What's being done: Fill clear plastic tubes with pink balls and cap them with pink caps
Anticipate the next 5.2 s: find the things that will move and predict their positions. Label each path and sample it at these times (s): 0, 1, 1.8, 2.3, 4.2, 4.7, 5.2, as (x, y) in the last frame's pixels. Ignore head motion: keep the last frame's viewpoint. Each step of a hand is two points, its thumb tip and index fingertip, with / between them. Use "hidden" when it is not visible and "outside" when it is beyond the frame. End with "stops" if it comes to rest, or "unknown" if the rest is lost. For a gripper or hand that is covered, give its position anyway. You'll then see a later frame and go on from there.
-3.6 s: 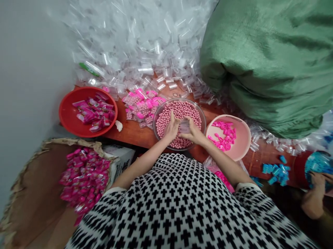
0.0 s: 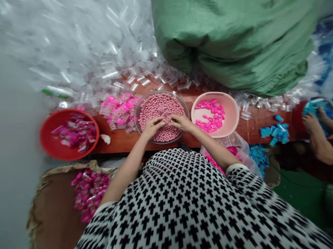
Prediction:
clear plastic tube: (167, 121) (181, 123) (171, 121) (164, 124) (117, 107) (138, 109) (139, 114)
pink cap: hidden (195, 113) (181, 113) (170, 122) (120, 104) (144, 107) (144, 111)
left hand: (166, 123)/(165, 119) (185, 121)/(184, 119) (175, 122)/(176, 117) (170, 124)/(171, 121) (118, 105)/(116, 102) (142, 111)/(145, 107) (139, 112)/(143, 108)
right hand: (169, 125)/(168, 123) (198, 114)/(199, 112) (180, 119)/(177, 111) (171, 125)/(166, 120) (165, 110)/(166, 108) (139, 103)/(137, 106) (140, 104)/(136, 110)

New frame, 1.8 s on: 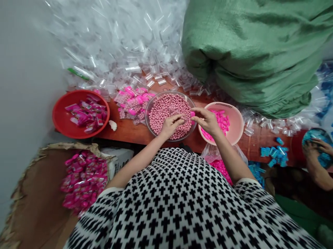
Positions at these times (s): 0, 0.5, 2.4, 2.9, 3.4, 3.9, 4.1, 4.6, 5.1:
clear plastic tube: (182, 120) (175, 121) (132, 98) (154, 103) (154, 107) (124, 95) hidden hidden hidden
clear plastic tube: (173, 111) (173, 111) (172, 111) (172, 111) (173, 111) (173, 111) (174, 112) (178, 113) (176, 118)
pink cap: (193, 113) (181, 120) (136, 96) (160, 102) (159, 105) (127, 90) hidden hidden hidden
left hand: (185, 121)/(186, 117) (180, 122)/(181, 120) (134, 96)/(133, 93) (157, 105)/(160, 103) (154, 105)/(158, 103) (129, 95)/(127, 92) (140, 101)/(138, 94) (177, 118)/(176, 113) (184, 121)/(180, 117)
right hand: (191, 119)/(189, 111) (181, 123)/(177, 118) (175, 110)/(176, 108) (158, 97)/(154, 100) (157, 98)/(152, 103) (174, 107)/(176, 106) (175, 115)/(176, 111) (183, 110)/(183, 107) unknown

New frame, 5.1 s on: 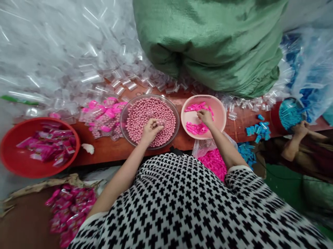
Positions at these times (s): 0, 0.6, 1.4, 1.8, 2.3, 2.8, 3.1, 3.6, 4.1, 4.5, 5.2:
clear plastic tube: (156, 124) (162, 123) (157, 127) (152, 127) (150, 128) (147, 127) (143, 122) (117, 113) (88, 110) hidden hidden
clear plastic tube: (149, 113) (149, 113) (149, 113) (149, 113) (149, 113) (149, 113) (149, 113) (149, 113) (149, 113) (147, 116) (159, 116)
pink cap: hidden (194, 111) (167, 112) (155, 121) (154, 122) (152, 124) (146, 119) (123, 108) (94, 105) hidden hidden
left hand: (164, 126)/(159, 122) (167, 123)/(167, 120) (161, 126)/(163, 122) (156, 128)/(157, 125) (156, 129)/(158, 131) (150, 128)/(152, 125) (148, 123)/(149, 122) (121, 113)/(123, 113) (97, 106)/(94, 104) (149, 118)/(148, 115) (159, 120)/(156, 119)

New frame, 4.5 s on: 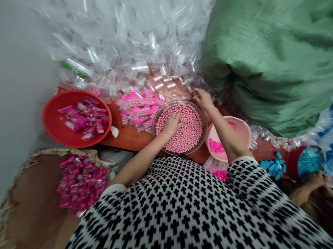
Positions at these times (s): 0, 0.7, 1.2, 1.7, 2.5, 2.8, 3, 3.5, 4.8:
clear plastic tube: (178, 120) (194, 128) (195, 138) (192, 135) (188, 139) (195, 139) (196, 138) (191, 142) (163, 113)
pink cap: hidden hidden hidden hidden (227, 128) (223, 128) (206, 137) (198, 141) (170, 112)
left hand: (181, 124)/(180, 120) (195, 133)/(191, 129) (198, 143)/(195, 137) (194, 140)/(191, 134) (198, 144)/(194, 137) (202, 144)/(200, 138) (201, 145)/(201, 139) (197, 147)/(198, 144) (168, 115)/(166, 113)
right hand: (195, 99)/(193, 91) (202, 136)/(198, 127) (197, 146)/(195, 137) (195, 142)/(193, 136) (226, 132)/(223, 130) (223, 133)/(219, 129) (209, 145)/(205, 137) (199, 149)/(194, 142) (180, 115)/(181, 98)

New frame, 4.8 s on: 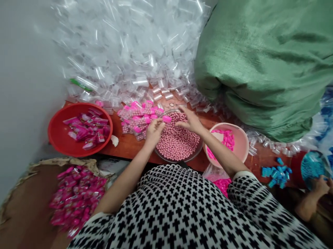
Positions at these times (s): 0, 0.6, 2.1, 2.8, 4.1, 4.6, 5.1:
clear plastic tube: (161, 121) (147, 115) hidden hidden hidden hidden hidden
clear plastic tube: hidden (189, 107) (182, 128) (178, 129) (186, 136) (192, 143) (196, 144)
pink cap: (167, 120) (153, 115) hidden hidden hidden hidden hidden
pink cap: hidden hidden hidden hidden hidden (209, 147) (202, 141)
left hand: (165, 123)/(164, 121) (152, 117)/(153, 111) (156, 178)/(163, 163) (179, 131)/(179, 130) (190, 137)/(189, 134) (197, 145)/(195, 139) (200, 146)/(198, 141)
right hand: (176, 123)/(177, 107) (189, 105)/(187, 103) (182, 129)/(182, 130) (180, 132)/(180, 129) (218, 136)/(216, 136) (211, 146)/(211, 146) (200, 146)/(197, 138)

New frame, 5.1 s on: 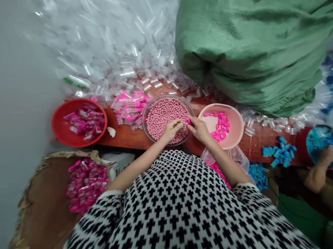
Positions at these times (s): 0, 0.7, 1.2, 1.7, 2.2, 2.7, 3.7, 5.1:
clear plastic tube: (181, 123) (169, 125) (168, 125) (168, 123) (150, 113) (112, 99) hidden hidden
clear plastic tube: hidden hidden hidden hidden hidden (169, 85) (175, 102) (172, 117)
pink cap: (188, 120) (174, 122) (173, 123) (174, 121) (155, 111) (117, 96) hidden hidden
left hand: (184, 124)/(185, 121) (172, 125)/(175, 122) (171, 124)/(174, 121) (169, 124)/(173, 120) (151, 114)/(154, 110) (118, 99)/(114, 94) unknown
right hand: (187, 126)/(184, 118) (175, 125)/(174, 123) (176, 124)/(174, 123) (174, 120)/(171, 119) (154, 105)/(153, 108) (167, 85)/(169, 83) (176, 105)/(174, 101) (170, 119)/(174, 117)

